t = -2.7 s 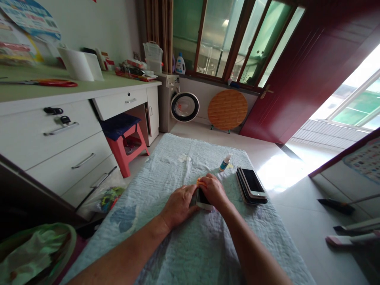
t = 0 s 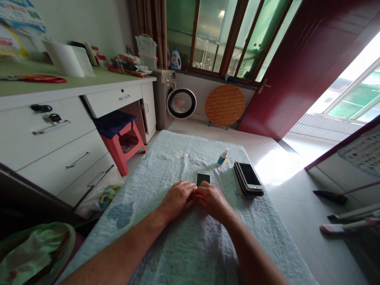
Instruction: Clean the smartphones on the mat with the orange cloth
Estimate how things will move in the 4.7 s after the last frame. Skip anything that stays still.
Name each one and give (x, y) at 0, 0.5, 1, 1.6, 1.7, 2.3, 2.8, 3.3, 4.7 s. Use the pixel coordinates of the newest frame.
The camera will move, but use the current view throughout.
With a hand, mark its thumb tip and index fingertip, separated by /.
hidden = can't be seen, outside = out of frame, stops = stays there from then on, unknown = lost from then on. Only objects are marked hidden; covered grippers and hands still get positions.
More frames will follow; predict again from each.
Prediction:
orange cloth: hidden (209, 198) (198, 196) (201, 195) (200, 194) (199, 195) (202, 195) (206, 194) (213, 187)
right hand: (197, 196)/(197, 202) (214, 201)/(210, 205) (201, 197)/(200, 202) (203, 197)/(203, 201) (201, 197)/(202, 201) (201, 196)/(201, 200) (200, 195)/(200, 198) (210, 195)/(208, 198) (212, 182)/(212, 185)

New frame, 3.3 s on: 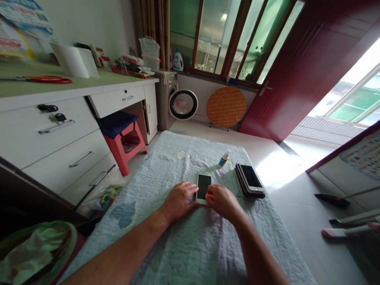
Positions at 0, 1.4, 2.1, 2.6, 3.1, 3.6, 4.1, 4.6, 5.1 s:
orange cloth: (207, 196) (214, 188) (211, 196) (208, 203) hidden hidden hidden hidden hidden
right hand: (211, 197)/(210, 199) (213, 184)/(214, 187) (206, 200)/(204, 205) (211, 203)/(208, 208) (203, 202)/(200, 209) (211, 204)/(207, 210) (207, 202)/(205, 210) (215, 203)/(212, 210) (202, 203)/(200, 207)

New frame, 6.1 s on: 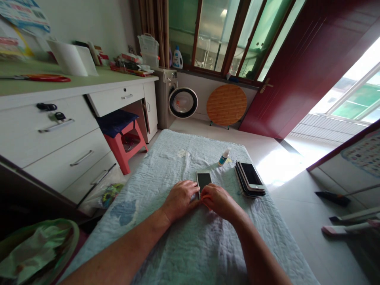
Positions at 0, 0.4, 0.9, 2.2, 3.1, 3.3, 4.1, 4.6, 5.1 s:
orange cloth: hidden hidden (211, 183) (203, 169) (210, 174) (211, 176) hidden hidden (202, 197)
left hand: (204, 203)/(202, 190) (201, 203)/(201, 189) (205, 204)/(201, 191) (213, 205)/(205, 189) (206, 202)/(207, 190) (207, 202)/(207, 190) (205, 201)/(197, 171) (201, 197)/(202, 182) (205, 204)/(204, 183)
right hand: (205, 199)/(203, 202) (220, 198)/(216, 200) (213, 181)/(211, 182) (205, 169)/(203, 171) (206, 169)/(203, 171) (210, 169)/(208, 171) (199, 183)/(196, 186) (206, 195)/(201, 198) (201, 197)/(196, 200)

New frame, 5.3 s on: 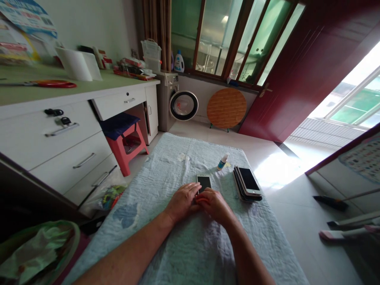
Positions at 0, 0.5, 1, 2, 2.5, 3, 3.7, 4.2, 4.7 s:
orange cloth: (201, 200) (204, 198) (210, 196) (208, 186) (205, 179) (204, 200) (213, 187) (218, 204) (213, 189)
right hand: (200, 200)/(196, 204) (205, 198)/(201, 201) (213, 198)/(210, 199) (209, 186)/(205, 187) (205, 178)/(202, 179) (207, 203)/(205, 210) (213, 188)/(209, 187) (217, 199)/(212, 200) (214, 186)/(210, 185)

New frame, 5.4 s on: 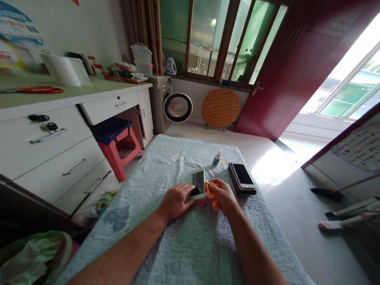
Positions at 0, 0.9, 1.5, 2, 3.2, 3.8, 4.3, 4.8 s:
white smartphone: (198, 185) (198, 185) (192, 179) (192, 180) (199, 188) stops
orange cloth: (211, 195) (210, 197) (205, 197) (205, 198) (211, 198) (210, 200) (202, 192) (200, 198)
left hand: (196, 201)/(197, 190) (196, 201)/(196, 194) (188, 194)/(195, 179) (190, 193)/(193, 180) (196, 203)/(196, 190) stops
right hand: (208, 183)/(208, 184) (202, 187)/(207, 185) (200, 189)/(201, 188) (200, 189)/(202, 188) (204, 189)/(206, 191) (203, 195)/(204, 195) (205, 195)/(200, 194) (201, 200)/(196, 203)

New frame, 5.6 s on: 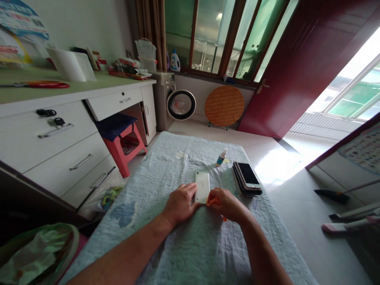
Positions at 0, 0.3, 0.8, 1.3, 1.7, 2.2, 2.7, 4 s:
orange cloth: (213, 203) (209, 203) (208, 204) (208, 204) (208, 203) (208, 202) (205, 190) (197, 202)
left hand: (199, 203)/(199, 188) (200, 202)/(200, 188) (193, 195)/(200, 189) (192, 195)/(200, 190) (194, 196)/(199, 190) (193, 196)/(201, 189) (192, 197)/(200, 189) (191, 202)/(198, 189)
right hand: (214, 205)/(208, 205) (211, 206)/(207, 206) (196, 204)/(192, 203) (210, 204)/(207, 205) (195, 204)/(190, 201) (210, 203)/(206, 203) (205, 190)/(204, 192) (199, 203)/(197, 204)

